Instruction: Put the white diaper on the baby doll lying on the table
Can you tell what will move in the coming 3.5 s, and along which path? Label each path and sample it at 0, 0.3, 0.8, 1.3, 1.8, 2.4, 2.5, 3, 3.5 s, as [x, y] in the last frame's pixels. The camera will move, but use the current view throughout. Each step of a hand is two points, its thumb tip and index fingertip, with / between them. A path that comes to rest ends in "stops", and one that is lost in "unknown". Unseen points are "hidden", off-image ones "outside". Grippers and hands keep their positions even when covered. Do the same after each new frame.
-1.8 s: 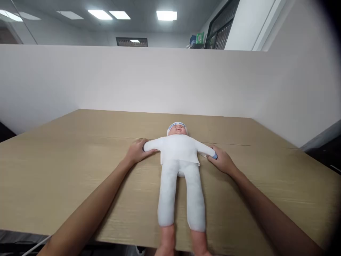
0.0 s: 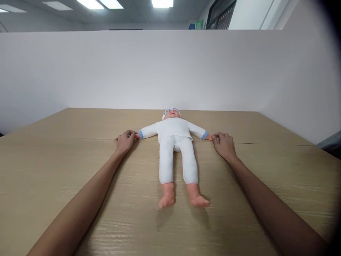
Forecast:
white diaper: hidden outside outside outside outside outside outside outside [183, 250]
left hand: [134, 132]/[136, 135] [128, 135]/[131, 135] outside outside unknown

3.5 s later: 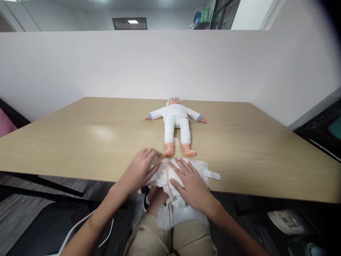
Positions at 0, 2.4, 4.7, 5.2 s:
baby doll in white outfit: [176, 117] [173, 116] [174, 125] [174, 125]
white diaper: [178, 189] [175, 139] [174, 134] [174, 135]
left hand: [160, 162]/[163, 160] [168, 134]/[173, 126] [166, 114]/[164, 119] [187, 120]/[184, 119]
right hand: [172, 180]/[169, 163] [188, 134]/[183, 126] [186, 120]/[186, 122] [195, 131]/[199, 132]

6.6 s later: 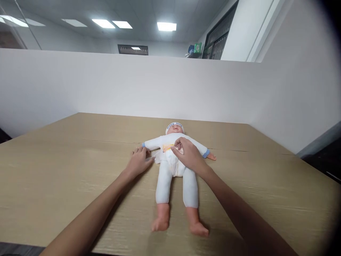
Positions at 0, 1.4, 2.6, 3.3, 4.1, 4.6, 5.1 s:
left hand: [153, 157]/[150, 155] [174, 163]/[171, 165] [174, 171]/[170, 174] [175, 171]/[168, 161] [173, 173]/[167, 165] [173, 169]/[172, 167] [172, 166]/[172, 166]
right hand: [174, 147]/[176, 148] [180, 164]/[180, 162] [179, 180]/[180, 174] [183, 172]/[188, 168] [185, 172]/[184, 172] [185, 174]/[183, 172] [185, 170]/[190, 170]

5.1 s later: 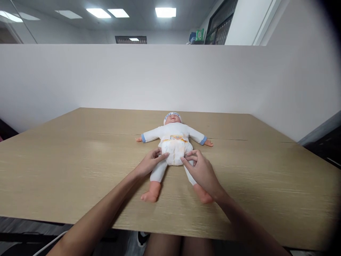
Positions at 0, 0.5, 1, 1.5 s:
left hand: [169, 153]/[169, 154] [170, 153]/[171, 154] [167, 156]/[166, 154] [158, 140]/[154, 131]
right hand: [182, 157]/[187, 157] [181, 156]/[182, 159] [186, 162]/[185, 159] [193, 142]/[197, 131]

